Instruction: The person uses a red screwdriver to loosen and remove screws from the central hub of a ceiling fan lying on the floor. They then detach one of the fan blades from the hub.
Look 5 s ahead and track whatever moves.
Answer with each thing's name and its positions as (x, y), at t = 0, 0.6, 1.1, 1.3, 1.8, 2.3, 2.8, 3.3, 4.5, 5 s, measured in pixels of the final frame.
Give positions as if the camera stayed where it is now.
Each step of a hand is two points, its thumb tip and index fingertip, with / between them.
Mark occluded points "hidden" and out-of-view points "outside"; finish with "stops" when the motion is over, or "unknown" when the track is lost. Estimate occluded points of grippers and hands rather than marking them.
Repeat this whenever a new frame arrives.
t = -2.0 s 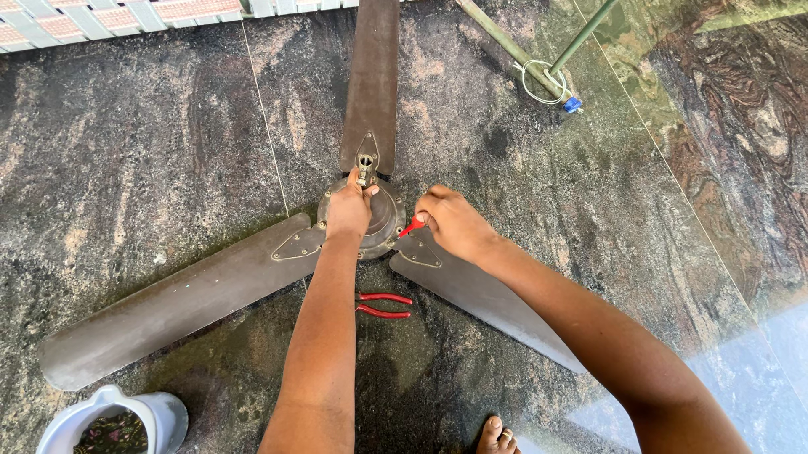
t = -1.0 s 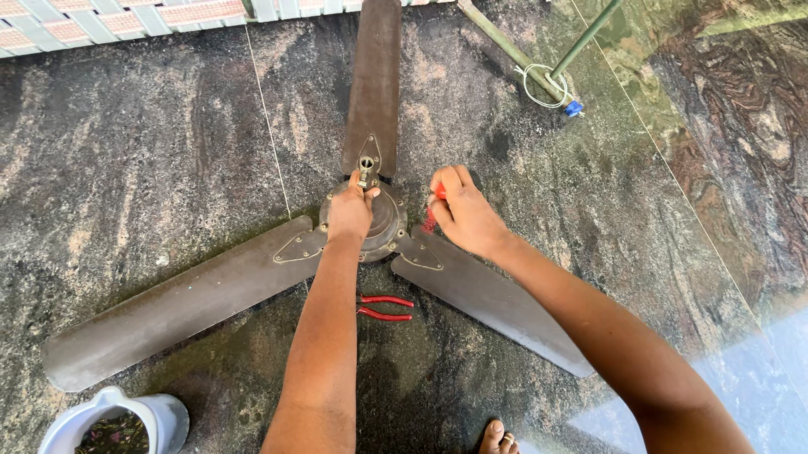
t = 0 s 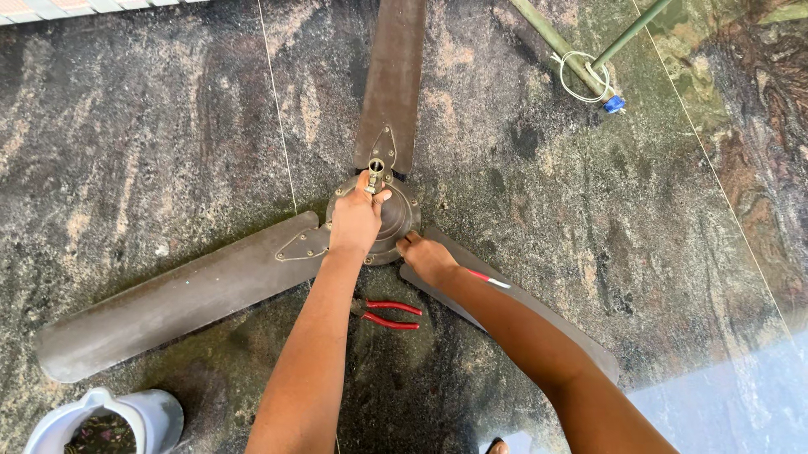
red screwdriver: (480, 276) (501, 269) (519, 263) (517, 276) (512, 307) (534, 273) (561, 232) (624, 318) (364, 260) (307, 246)
brown fan blade: (515, 303) (515, 303) (515, 303) (515, 303) (494, 307) (562, 245) (532, 156) (509, 183) (485, 202) (485, 202)
brown ceiling fan: (383, 224) (382, 223) (379, 223) (378, 223) (377, 219) (360, 223) stops
left hand: (386, 194)/(375, 177) (385, 196)/(370, 175) (381, 196)/(371, 180) (380, 189)/(370, 179) (376, 181)/(367, 174) (407, 232)/(401, 216) (489, 276)/(482, 262) (491, 282)/(476, 278) (246, 315)/(255, 320) (254, 274)/(253, 268)
right hand: (412, 257)/(407, 247) (448, 220)/(448, 217) (475, 200)/(479, 189) (482, 203)/(481, 202) (454, 253)/(456, 250) (497, 215)/(490, 212) (480, 239)/(468, 232) (505, 263)/(498, 238) (364, 242)/(347, 228) (305, 245)/(311, 228)

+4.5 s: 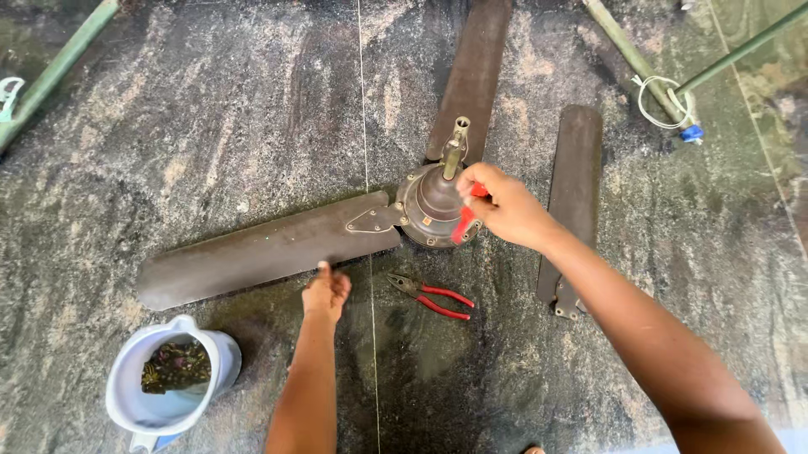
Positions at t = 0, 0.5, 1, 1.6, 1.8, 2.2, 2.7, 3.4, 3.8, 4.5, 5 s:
red screwdriver: (467, 217) (436, 188) (417, 199) (416, 199) (416, 201) (416, 202) (418, 199) (418, 208) stops
left hand: (324, 262)/(330, 269) (348, 225)/(346, 221) (388, 264)/(382, 253) (380, 246)/(397, 222) (379, 246)/(397, 223) (375, 250)/(398, 223) (375, 252)/(399, 223) (374, 258)/(399, 221) (375, 255)/(400, 221) (374, 257)/(400, 221) (376, 263)/(399, 223)
right hand: (470, 203)/(462, 188) (435, 186)/(444, 175) (417, 194)/(423, 180) (421, 200)/(428, 192) (421, 200)/(428, 191) (426, 203)/(426, 195) (439, 203)/(430, 196) (438, 208)/(436, 195) (421, 194)/(433, 193) (423, 196)/(436, 194) (430, 201)/(423, 192)

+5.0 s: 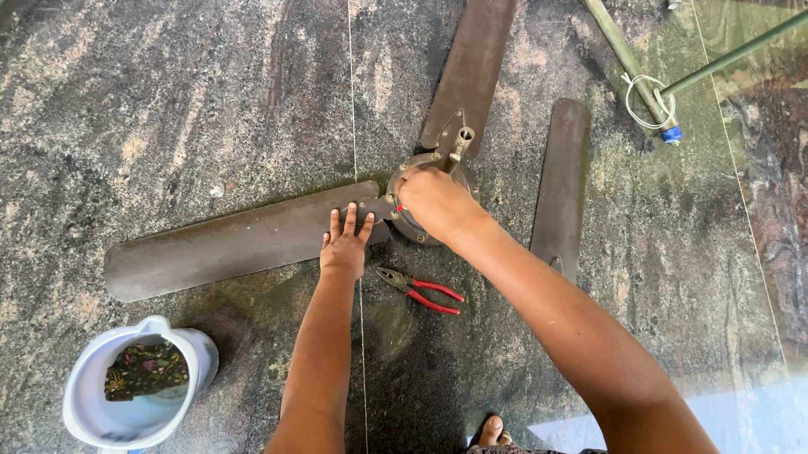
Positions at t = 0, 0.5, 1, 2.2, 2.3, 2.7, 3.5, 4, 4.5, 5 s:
right hand: (421, 198)/(410, 186) (427, 206)/(426, 198) (422, 208)/(424, 208) (421, 203)/(429, 203) (422, 203)/(428, 204) (422, 206)/(431, 205) (422, 206)/(436, 207) (421, 202)/(433, 204) (418, 200)/(422, 202) (434, 216)/(436, 210)

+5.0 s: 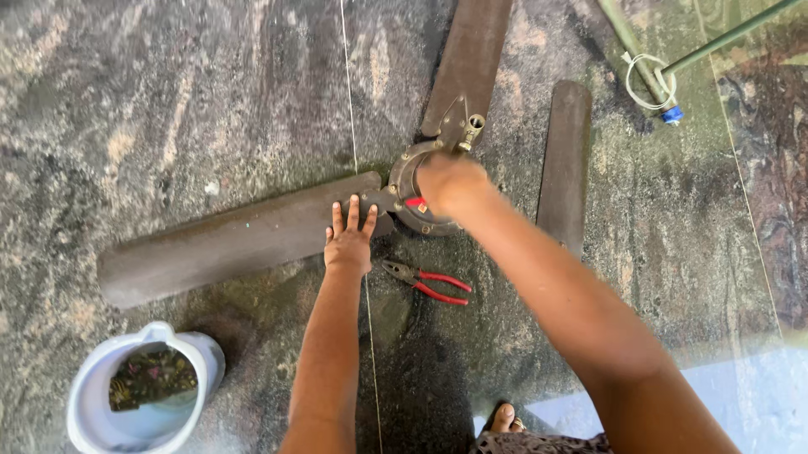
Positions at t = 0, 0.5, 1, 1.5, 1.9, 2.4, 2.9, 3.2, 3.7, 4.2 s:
red screwdriver: (415, 202) (401, 208) (434, 209) (429, 210) (423, 206) (422, 201) (421, 204) (420, 203) hidden hidden
left hand: (357, 262)/(374, 207) (358, 260)/(371, 205) (354, 254)/(371, 209) (351, 253)/(355, 212) (359, 244)/(373, 205) (363, 239)/(378, 207) (360, 240)/(379, 206) (358, 241)/(378, 206) (363, 238)/(378, 208) (363, 234)/(378, 208)
right hand: (439, 204)/(441, 197) (431, 219)/(429, 211) (447, 224)/(468, 224) (447, 211)/(453, 206) (440, 208)/(442, 195) (444, 200)/(447, 193) (441, 202)/(446, 196) (440, 200)/(444, 193) (412, 196)/(409, 185) (423, 215)/(425, 218)

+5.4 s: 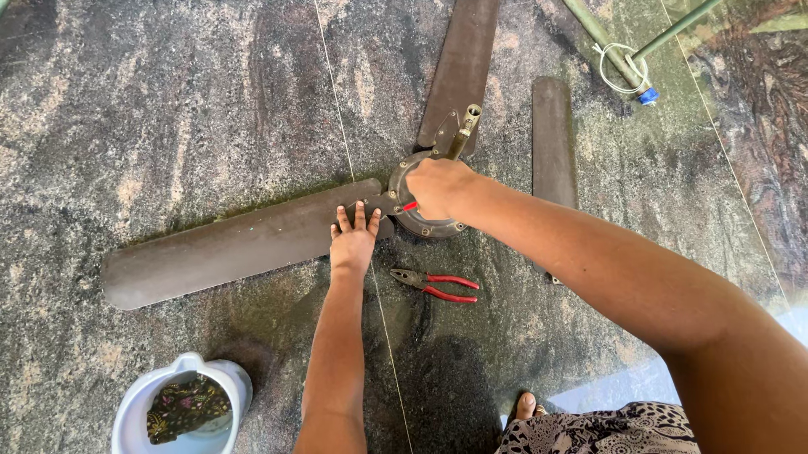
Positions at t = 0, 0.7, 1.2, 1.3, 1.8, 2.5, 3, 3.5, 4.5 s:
right hand: (431, 203)/(433, 198) (435, 202)/(439, 195) (432, 196)/(435, 191) (429, 188)/(432, 182) (394, 200)/(395, 197) (435, 202)/(435, 202) (440, 199)/(443, 200) (445, 203)/(446, 200) (436, 204)/(450, 198)

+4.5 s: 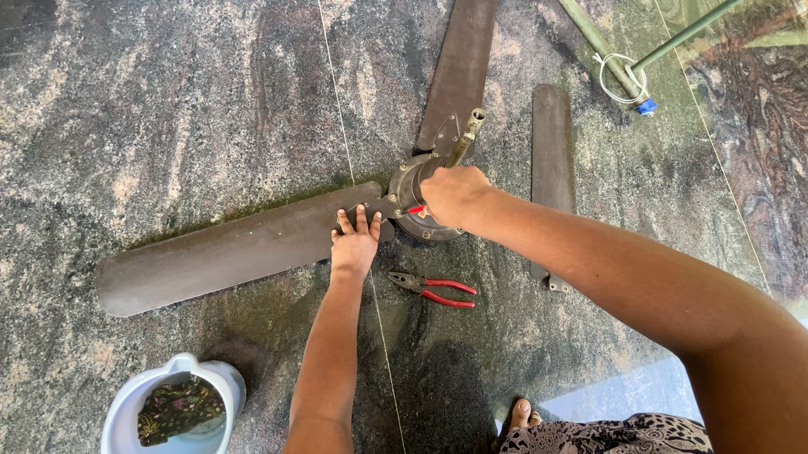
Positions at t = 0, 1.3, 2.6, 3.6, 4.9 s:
right hand: (436, 210)/(450, 205) (431, 200)/(435, 196) (430, 199)/(436, 195) (415, 209)/(416, 210) (448, 210)/(451, 209)

